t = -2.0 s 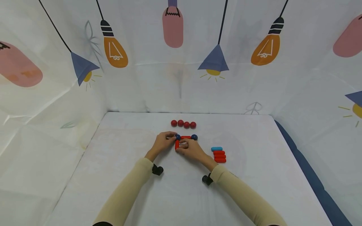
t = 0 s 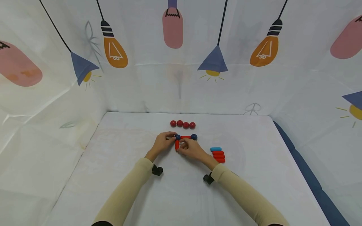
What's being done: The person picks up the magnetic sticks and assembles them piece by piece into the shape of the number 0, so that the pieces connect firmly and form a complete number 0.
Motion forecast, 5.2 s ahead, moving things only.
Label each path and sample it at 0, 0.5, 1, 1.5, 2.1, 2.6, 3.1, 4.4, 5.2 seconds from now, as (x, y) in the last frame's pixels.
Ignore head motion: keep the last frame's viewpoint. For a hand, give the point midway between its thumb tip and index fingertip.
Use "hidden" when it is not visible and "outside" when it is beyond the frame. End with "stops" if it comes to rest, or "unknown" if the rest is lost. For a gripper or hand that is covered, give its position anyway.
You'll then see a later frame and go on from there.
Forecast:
red magnetic ball: (192, 126) (192, 126) (192, 126) (192, 126) (192, 126) (192, 126) (193, 127) (197, 128) (186, 145)
right hand: (179, 148) (186, 133) (194, 124) (197, 123) (195, 125) (193, 126) (194, 127) (198, 128) (187, 146)

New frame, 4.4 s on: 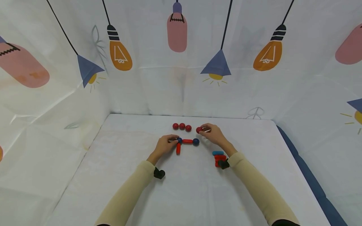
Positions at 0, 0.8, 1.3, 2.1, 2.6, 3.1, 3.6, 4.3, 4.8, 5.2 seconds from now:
red magnetic ball: (199, 131) (188, 148) (184, 155) (180, 156) stops
left hand: (178, 140) (178, 140) (178, 140) (178, 139) (178, 140) (179, 140) (178, 139) (175, 141) (175, 154) (178, 158)
right hand: (201, 131) (190, 149) (184, 157) (181, 157) (181, 158) (180, 158) (180, 158) (181, 157) (192, 151) (211, 149)

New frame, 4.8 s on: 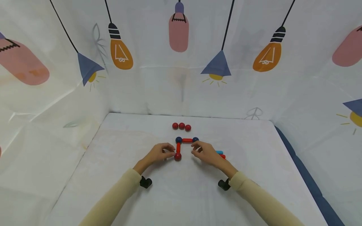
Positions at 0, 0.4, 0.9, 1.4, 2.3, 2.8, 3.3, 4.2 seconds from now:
light blue magnetic stick: (219, 152) (219, 152) (219, 152) (217, 153) (219, 151) (217, 150) (209, 148) (193, 158)
right hand: (192, 151) (210, 149) (223, 150) (222, 152) (223, 153) (221, 152) (212, 151) (195, 161)

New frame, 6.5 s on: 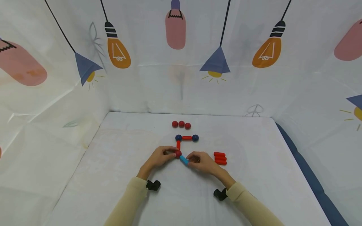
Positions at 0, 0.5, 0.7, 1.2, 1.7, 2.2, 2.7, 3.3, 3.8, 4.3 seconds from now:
light blue magnetic stick: (184, 160) (182, 161) (182, 162) (181, 162) (179, 162) stops
right hand: (187, 164) (185, 164) (184, 165) (183, 166) (182, 166) (184, 152) (190, 131) (190, 126) stops

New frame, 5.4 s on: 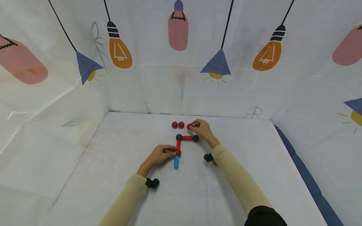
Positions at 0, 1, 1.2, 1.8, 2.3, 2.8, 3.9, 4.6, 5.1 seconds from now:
red magnetic ball: (189, 127) (192, 132) (192, 134) (187, 147) (186, 156) (184, 163) (178, 171) stops
right hand: (191, 126) (194, 132) (193, 135) (189, 148) (188, 158) (186, 164) (179, 173) stops

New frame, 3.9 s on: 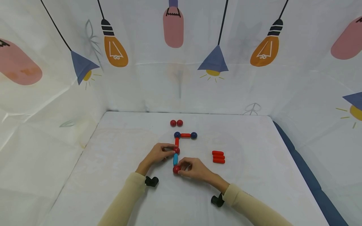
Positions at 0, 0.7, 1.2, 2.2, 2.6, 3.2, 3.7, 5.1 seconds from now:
right hand: (178, 172) (178, 172) (177, 172) (181, 168) (194, 157) (217, 151) (222, 153) (221, 153)

